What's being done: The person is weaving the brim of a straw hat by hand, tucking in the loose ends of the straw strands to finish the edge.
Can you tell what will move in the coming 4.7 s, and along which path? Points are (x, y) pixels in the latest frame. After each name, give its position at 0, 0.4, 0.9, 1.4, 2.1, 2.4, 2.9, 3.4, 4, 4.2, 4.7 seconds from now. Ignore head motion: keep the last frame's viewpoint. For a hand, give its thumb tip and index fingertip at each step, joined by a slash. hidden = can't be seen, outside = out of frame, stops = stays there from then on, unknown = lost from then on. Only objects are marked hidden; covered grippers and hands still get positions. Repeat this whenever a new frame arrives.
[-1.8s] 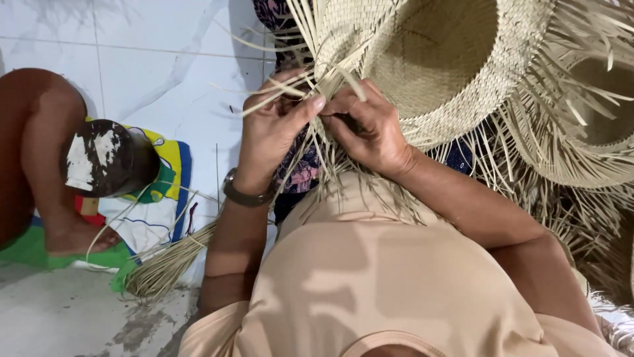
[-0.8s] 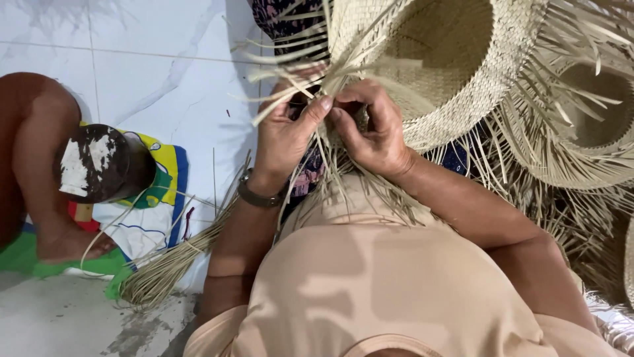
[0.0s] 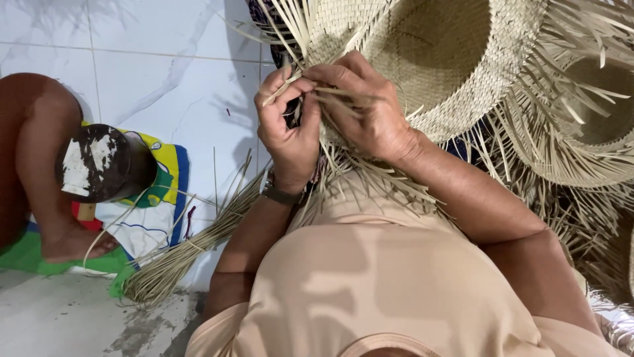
left hand: (319, 99)/(282, 72) (307, 83)/(265, 52) (278, 128)/(264, 112) (299, 99)/(287, 96) (291, 103)/(300, 103) (292, 103)/(300, 102) (294, 111)/(303, 108) (300, 106)/(300, 109) (298, 101)/(304, 96) (301, 101)/(305, 97) (299, 93)/(307, 96)
right hand: (321, 96)/(310, 71) (323, 108)/(319, 104) (296, 159)/(287, 149) (313, 139)/(314, 134) (304, 113)/(310, 116) (306, 112)/(318, 118) (325, 88)/(329, 87) (351, 38)/(356, 49) (314, 116)/(309, 113) (314, 121)/(307, 113) (320, 119)/(324, 118)

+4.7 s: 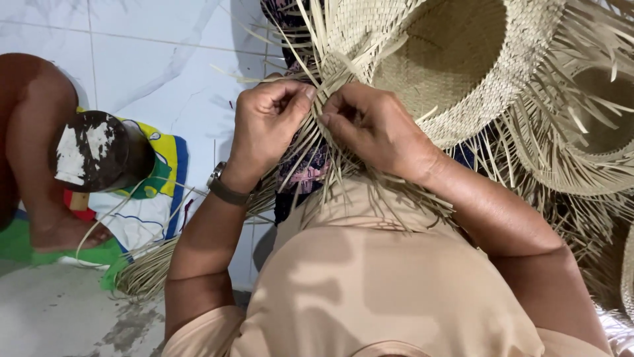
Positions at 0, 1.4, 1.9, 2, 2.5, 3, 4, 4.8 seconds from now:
left hand: (309, 93)/(317, 96) (318, 98)/(317, 84) (316, 85)/(310, 95) (317, 86)/(314, 92) (323, 91)/(321, 94) (320, 91)/(317, 81) (328, 93)/(323, 93) (330, 89)/(318, 69)
right hand: (329, 120)/(332, 119) (323, 96)/(321, 89) (344, 100)/(357, 118) (340, 93)/(350, 109) (337, 88)/(335, 97) (340, 68)/(333, 61) (326, 73)/(310, 57) (384, 110)/(381, 120)

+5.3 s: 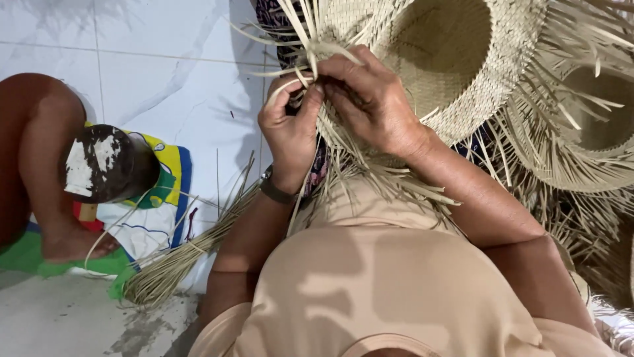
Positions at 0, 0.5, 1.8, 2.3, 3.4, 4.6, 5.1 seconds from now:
left hand: (321, 92)/(312, 78) (306, 79)/(305, 83) (296, 106)/(301, 104) (301, 97)/(302, 97) (297, 98)/(305, 98) (306, 113)/(304, 99) (304, 106)/(306, 93)
right hand: (328, 91)/(316, 72) (307, 118)/(302, 113) (320, 82)/(325, 88) (354, 52)/(356, 44) (311, 86)/(318, 79) (295, 101)/(303, 91) (315, 119)/(308, 102)

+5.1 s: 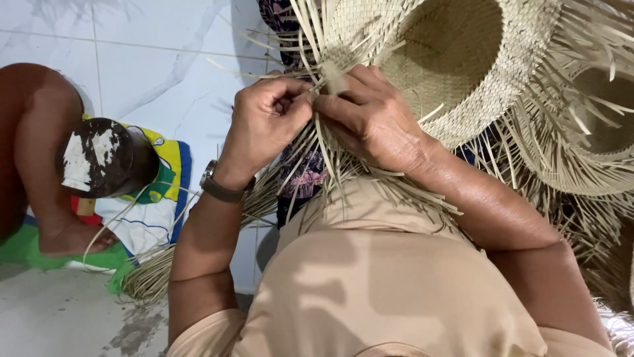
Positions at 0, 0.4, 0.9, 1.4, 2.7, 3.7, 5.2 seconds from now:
left hand: (310, 105)/(313, 91) (308, 93)/(317, 92) (320, 108)/(308, 110) (317, 98)/(315, 80) (325, 105)/(319, 103) (321, 91)/(304, 73) (328, 92)/(312, 72)
right hand: (321, 118)/(314, 100) (331, 115)/(335, 125) (306, 87)/(295, 96) (322, 96)/(323, 92) (328, 81)/(319, 89) (327, 58)/(321, 48) (347, 82)/(335, 70)

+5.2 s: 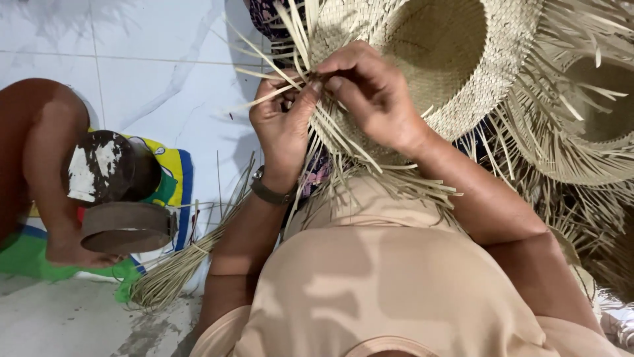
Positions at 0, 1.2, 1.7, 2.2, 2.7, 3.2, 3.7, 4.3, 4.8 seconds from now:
left hand: (318, 93)/(301, 74) (309, 97)/(301, 89) (290, 96)/(293, 91) (295, 95)/(299, 95) (297, 97)/(304, 96) (303, 100)/(305, 98) (298, 99)/(298, 98) (300, 98)/(302, 89) (303, 94)/(304, 90)
right hand: (336, 82)/(322, 71) (308, 117)/(326, 111) (309, 119)/(320, 114) (310, 116)/(314, 107) (318, 107)/(323, 108) (321, 86)/(319, 82) unknown

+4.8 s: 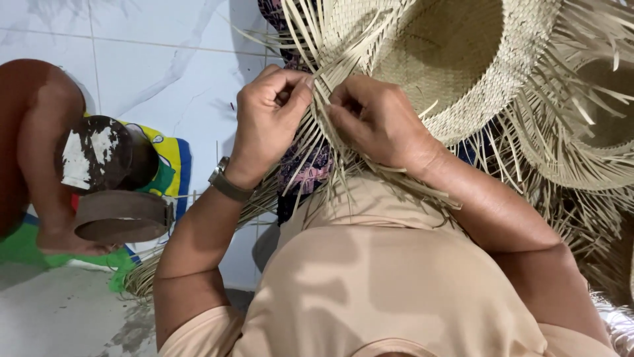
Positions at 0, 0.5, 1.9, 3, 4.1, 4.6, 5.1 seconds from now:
woven straw hat with unfinished brim: (436, 52) (437, 59) (418, 40) (408, 35) (399, 24) (414, 11) (432, 33)
left hand: (311, 87)/(312, 84) (319, 98)/(309, 103) (299, 61)/(302, 56) (298, 58)/(294, 56) (280, 35)/(276, 47) (305, 77)/(312, 72) (323, 66)/(327, 76)
right hand: (333, 111)/(337, 113) (310, 78)/(303, 82) (316, 90)/(311, 74) outside (361, 77)/(366, 70) unknown

